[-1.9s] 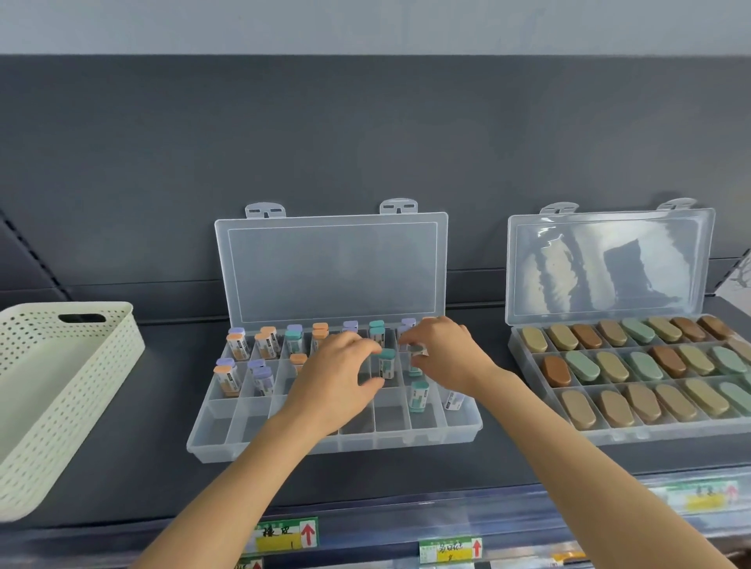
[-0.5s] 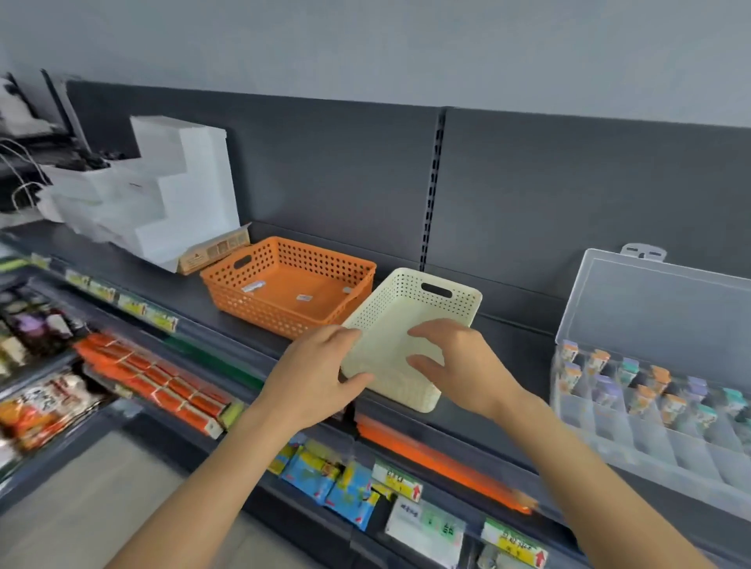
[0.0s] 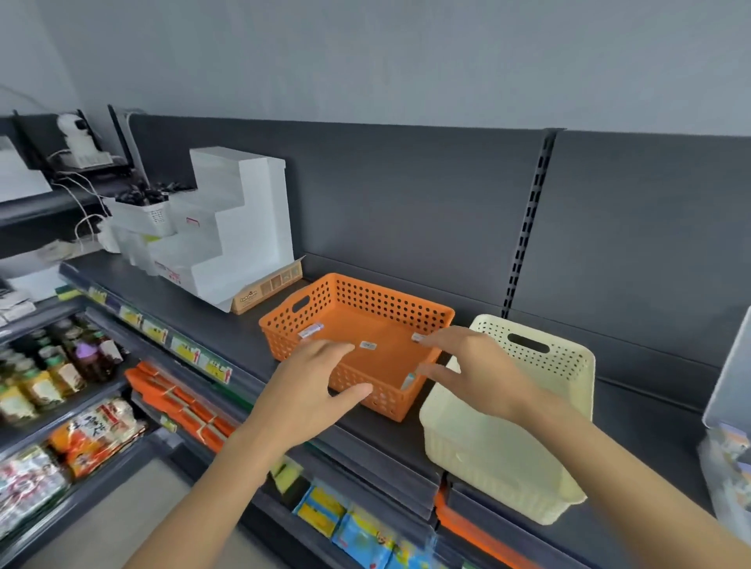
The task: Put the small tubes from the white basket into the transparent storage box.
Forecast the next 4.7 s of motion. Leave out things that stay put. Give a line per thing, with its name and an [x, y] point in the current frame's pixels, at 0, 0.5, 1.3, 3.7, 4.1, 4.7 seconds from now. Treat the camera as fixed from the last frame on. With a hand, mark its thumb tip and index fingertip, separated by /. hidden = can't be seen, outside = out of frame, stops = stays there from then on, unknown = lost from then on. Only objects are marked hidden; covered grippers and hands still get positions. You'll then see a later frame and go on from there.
bunch of small tubes with mixed-color caps: hidden [406, 318] [416, 347] [339, 329] [339, 329] [339, 321]
pair of teal-capped tubes: hidden [404, 378] [404, 378] [386, 399] [386, 380] [397, 385]
small teal-capped tube: hidden hidden [369, 400] [369, 400] [371, 374] [363, 365]
left hand: [371, 379]/[359, 333] [381, 324]/[383, 297] [418, 350]/[427, 346] [350, 336]/[360, 323] [350, 337]/[358, 324] [351, 327]/[357, 315]
right hand: [418, 363]/[415, 333] [403, 306]/[402, 289] [432, 298]/[442, 291] [359, 377]/[368, 367] [368, 361]/[374, 353] [379, 366]/[388, 358]

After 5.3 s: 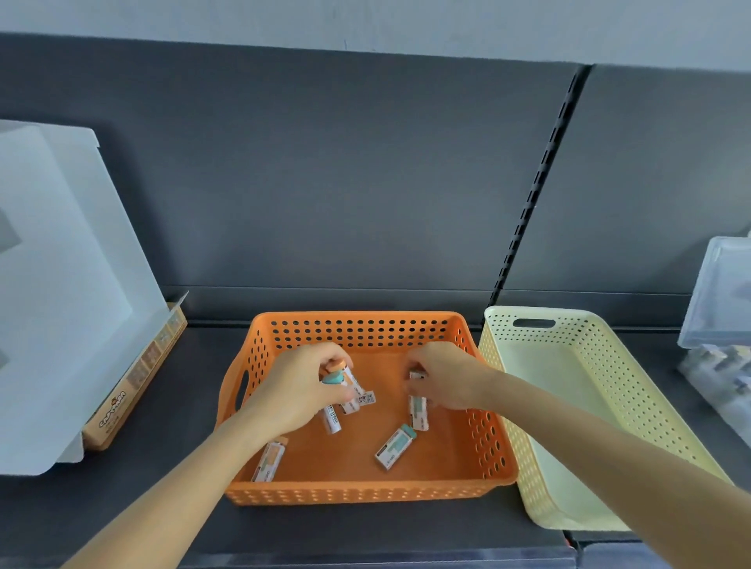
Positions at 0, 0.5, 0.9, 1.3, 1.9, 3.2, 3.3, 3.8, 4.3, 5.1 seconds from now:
bunch of small tubes with mixed-color caps: [340, 393] [425, 350] [612, 370] outside outside outside outside outside outside outside
pair of teal-capped tubes: [418, 401] [479, 345] [652, 372] outside outside outside outside outside outside hidden
left hand: [356, 390]/[356, 364] [441, 344]/[440, 321] [609, 365]/[609, 339] outside outside outside outside outside outside outside
right hand: [399, 380]/[403, 381] [496, 307]/[486, 325] [700, 334]/[683, 358] outside outside outside outside outside outside outside

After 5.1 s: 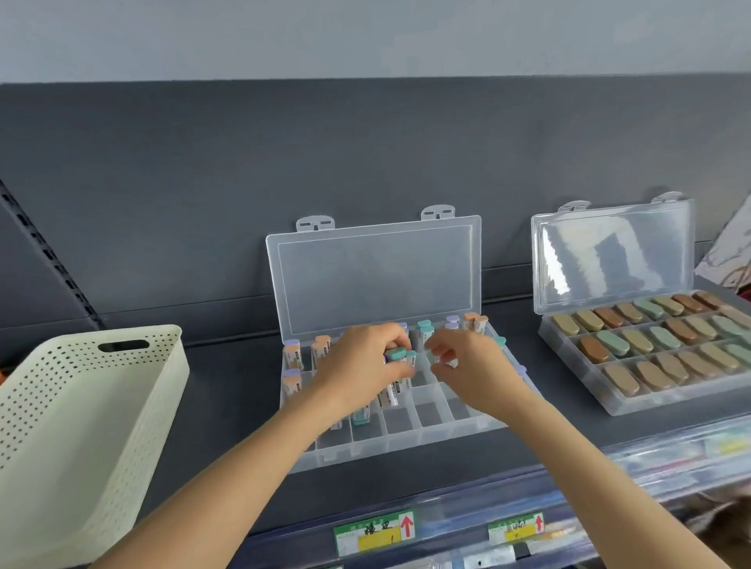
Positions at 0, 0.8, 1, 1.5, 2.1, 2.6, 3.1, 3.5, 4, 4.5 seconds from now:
bunch of small tubes with mixed-color caps: [395, 373] [449, 388] [440, 386] [431, 401] [431, 399] [437, 400] hidden hidden hidden hidden
left hand: [416, 362]/[411, 346] [458, 380]/[461, 364] [452, 366]/[451, 354] [439, 403]/[434, 383] [426, 389]/[451, 378] [425, 388]/[417, 323] [263, 411]/[251, 346] outside outside outside
right hand: [435, 357]/[425, 339] [499, 350]/[490, 342] [497, 350]/[486, 343] [482, 350]/[471, 343] [480, 353]/[471, 344] [457, 358]/[454, 319] [316, 379]/[306, 348] outside/[3, 421] outside outside

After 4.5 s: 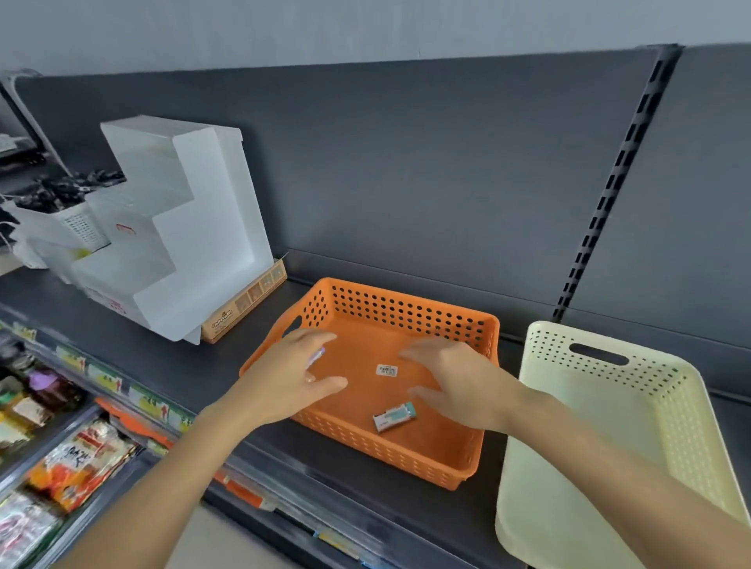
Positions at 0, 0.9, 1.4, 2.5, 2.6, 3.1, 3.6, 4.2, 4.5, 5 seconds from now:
small teal-capped tube: [394, 417] [392, 392] [399, 385] [664, 407] outside outside outside outside outside outside
small purple-capped tube: [315, 357] [330, 374] [341, 359] [598, 340] [687, 371] outside outside outside outside outside
small orange-capped tube: [301, 388] [301, 388] [324, 379] [613, 367] [715, 410] outside outside outside outside outside
left hand: [349, 374]/[341, 324] [315, 396]/[341, 357] [346, 369]/[343, 361] [635, 370]/[631, 366] [734, 411]/[734, 404] outside outside outside outside outside
right hand: [403, 384]/[390, 341] [390, 386]/[396, 380] [399, 376]/[400, 373] [695, 406]/[674, 385] outside outside outside outside outside outside

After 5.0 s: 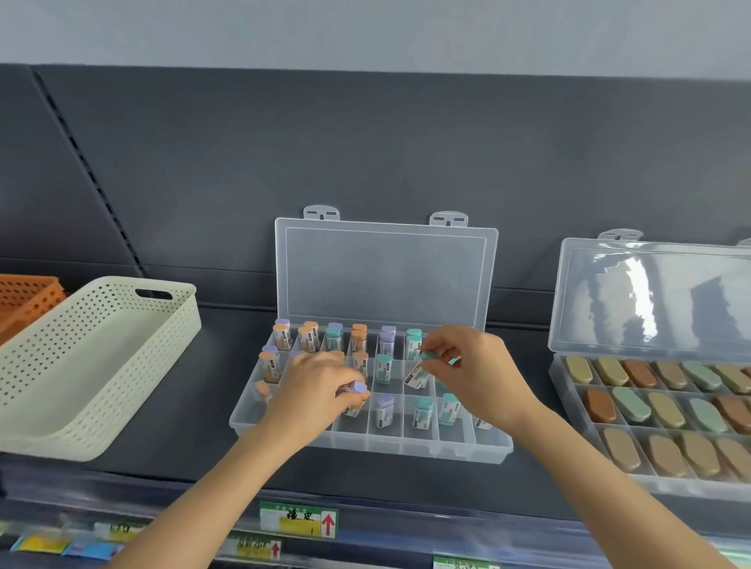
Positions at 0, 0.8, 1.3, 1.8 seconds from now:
small purple-capped tube: [354, 389] [381, 366] [384, 370] [386, 384]
left hand: [365, 389]/[359, 394] [390, 363]/[384, 355] [397, 368]/[386, 366] [392, 384]/[391, 367]
right hand: [425, 356]/[422, 347] [424, 362]/[420, 351] [425, 375]/[417, 376] [430, 376]/[417, 367]

